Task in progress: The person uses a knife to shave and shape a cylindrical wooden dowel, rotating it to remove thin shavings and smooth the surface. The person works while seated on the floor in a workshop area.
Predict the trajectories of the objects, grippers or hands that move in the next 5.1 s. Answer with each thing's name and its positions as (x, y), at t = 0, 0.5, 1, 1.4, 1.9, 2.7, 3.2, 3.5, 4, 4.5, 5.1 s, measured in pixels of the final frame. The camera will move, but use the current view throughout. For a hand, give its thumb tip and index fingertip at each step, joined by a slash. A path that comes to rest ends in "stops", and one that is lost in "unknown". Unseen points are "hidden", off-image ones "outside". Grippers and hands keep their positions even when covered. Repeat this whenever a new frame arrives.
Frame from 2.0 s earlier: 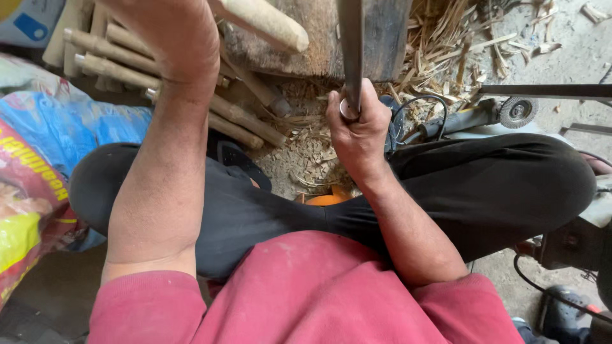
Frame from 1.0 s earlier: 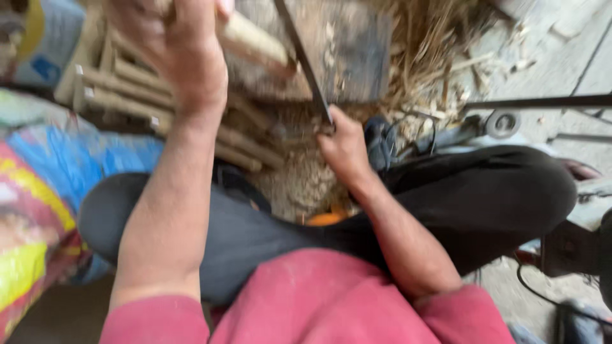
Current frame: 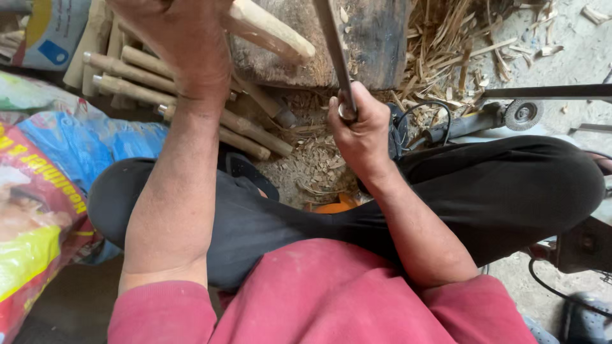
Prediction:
wooden dowel with metal ferrule: (251, 21) (243, 23) (233, 26) (231, 7) (236, 4) (267, 46) (272, 48) (271, 47) (258, 43) (266, 32) (267, 46)
long knife with red handle: (337, 57) (317, 62) (315, 63) (324, 61) (317, 53) (309, 70) (297, 72) (288, 84) (302, 62) (330, 56) (285, 64)
right hand: (334, 104)/(340, 110) (331, 115)/(334, 115) (329, 108)/(324, 86) (323, 112)/(327, 107) (330, 105)/(330, 107) (316, 129)/(328, 134) (317, 129)/(336, 134) (320, 137)/(331, 141) (321, 120)/(326, 113) (316, 125)/(326, 119) (328, 129)/(332, 126)

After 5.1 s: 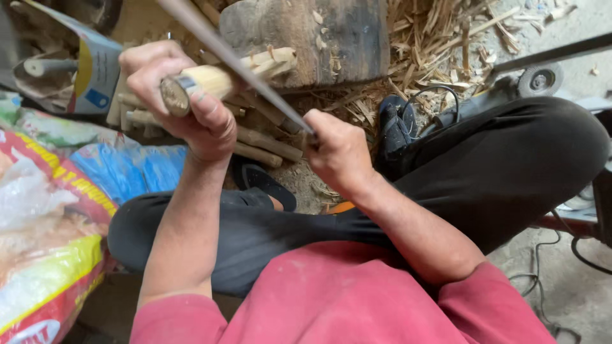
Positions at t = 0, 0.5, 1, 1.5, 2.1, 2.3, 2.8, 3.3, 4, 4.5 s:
wooden dowel with metal ferrule: (228, 78) (265, 103) (264, 96) (216, 100) (212, 114) (206, 120) (197, 96) (195, 110) (202, 107) (204, 103)
long knife with red handle: (263, 88) (294, 80) (294, 85) (329, 109) (283, 117) (219, 107) (233, 86) (254, 112) (234, 117) (258, 109)
left hand: (202, 104)/(180, 74) (203, 66)/(249, 79) (255, 78)/(256, 54) (239, 104)/(197, 62) (230, 128)/(178, 105) (225, 120)/(182, 102) (220, 116)/(169, 97) (221, 117)/(161, 100) (224, 115)/(169, 102) (223, 116)/(169, 100)
right hand: (312, 138)/(313, 135) (320, 137)/(323, 127) (318, 156)/(329, 159) (326, 171)/(315, 168) (286, 178)/(285, 170) (268, 169)/(261, 154) (278, 162)/(274, 150) (280, 172)/(275, 156) (275, 177)/(267, 166) (289, 160)/(286, 166)

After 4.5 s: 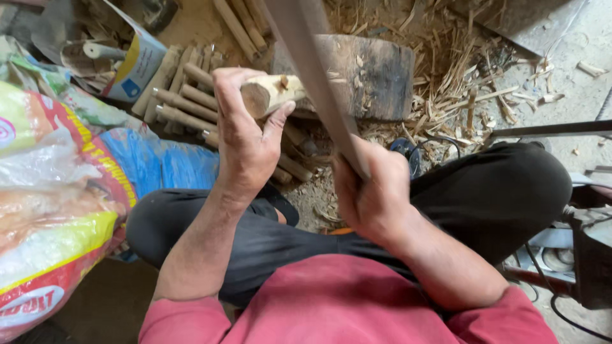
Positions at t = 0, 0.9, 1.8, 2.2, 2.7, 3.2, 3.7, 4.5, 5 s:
wooden dowel with metal ferrule: (279, 91) (283, 92) (285, 86) (281, 72) (298, 97) (304, 99) (301, 108) (308, 86) (304, 89)
long knife with red handle: (323, 105) (312, 92) (308, 93) (327, 91) (293, 110) (298, 100) (305, 99) (326, 97) (324, 91)
left hand: (288, 106)/(256, 80) (289, 102)/(252, 80) (289, 101)/(250, 78) (284, 103)/(253, 73) (298, 111)/(272, 83) (288, 112)/(285, 76) (302, 110)/(290, 82) (311, 109)/(283, 76) (308, 106)/(277, 71)
right hand: (339, 154)/(336, 159) (333, 135)/(338, 129) (332, 143)/(337, 138) (336, 142)/(338, 134) (327, 162)/(330, 153) (324, 141)/(330, 133) (331, 146)/(338, 142) (344, 151)/(348, 144) (332, 140)/(342, 130)

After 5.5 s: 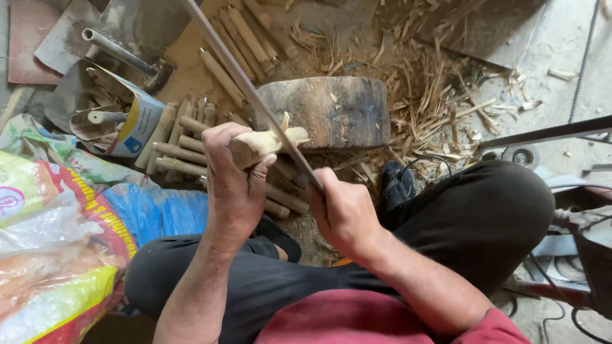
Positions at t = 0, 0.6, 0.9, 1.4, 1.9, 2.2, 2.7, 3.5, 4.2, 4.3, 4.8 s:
wooden dowel with metal ferrule: (269, 142) (274, 130) (279, 145) (281, 151) (269, 142) (268, 152) (269, 144) (265, 145) (265, 133) stops
long knife with red handle: (282, 139) (303, 123) (273, 140) (274, 148) (289, 140) (302, 173) (289, 152) (275, 147) (304, 152) (282, 139) (276, 141)
left hand: (274, 154)/(239, 129) (273, 153)/(242, 119) (279, 162)/(252, 134) (280, 155)/(256, 132) (273, 163)/(246, 138) (276, 155)/(245, 133) (279, 156)/(236, 138) (274, 150)/(230, 138) (258, 145)/(220, 125) (262, 142)/(225, 126) (267, 143)/(226, 125)
right hand: (316, 192)/(318, 183) (325, 183)/(327, 175) (304, 193)/(310, 185) (301, 191)/(307, 184) (313, 199)/(314, 186) (313, 191)/(320, 186) (319, 195)/(321, 191) (307, 183)/(313, 183) (317, 180)/(321, 179) (314, 189)/(317, 185) (311, 184)/(318, 185)

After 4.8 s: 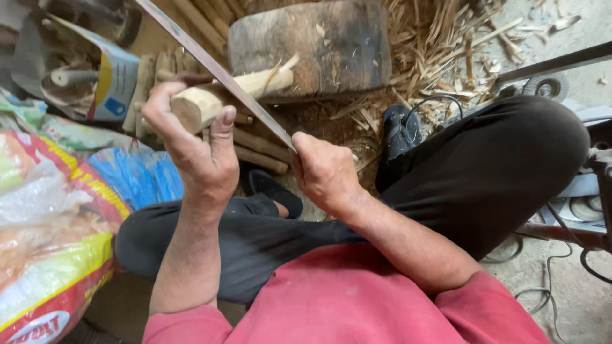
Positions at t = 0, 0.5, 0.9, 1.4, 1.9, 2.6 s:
wooden dowel with metal ferrule: (229, 93) (195, 72) (188, 76) (216, 81) (244, 106) (217, 86)
long knife with red handle: (251, 105) (316, 96) (319, 99) (321, 105) (319, 108) (316, 107)
left hand: (232, 109)/(180, 92) (226, 80)/(206, 58) (175, 78)/(197, 52) (198, 79)/(218, 60) (212, 81)/(225, 58) (177, 119)/(195, 71)
right hand: (296, 150)/(303, 150) (315, 124)/(320, 112) (316, 129)/(317, 124) (315, 134)/(319, 130) (314, 132)/(314, 124) (315, 134)/(314, 118)

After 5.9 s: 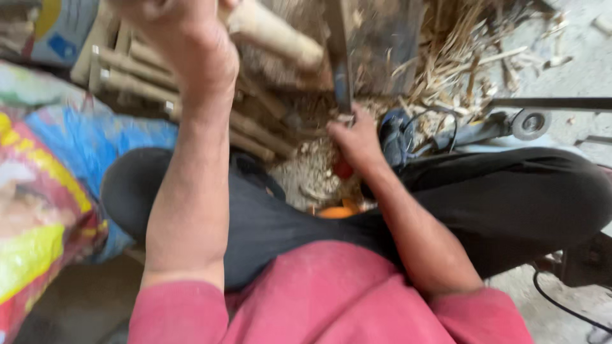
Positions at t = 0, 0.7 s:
wooden dowel with metal ferrule: (256, 24) (247, 46)
long knife with red handle: (342, 86) (320, 89)

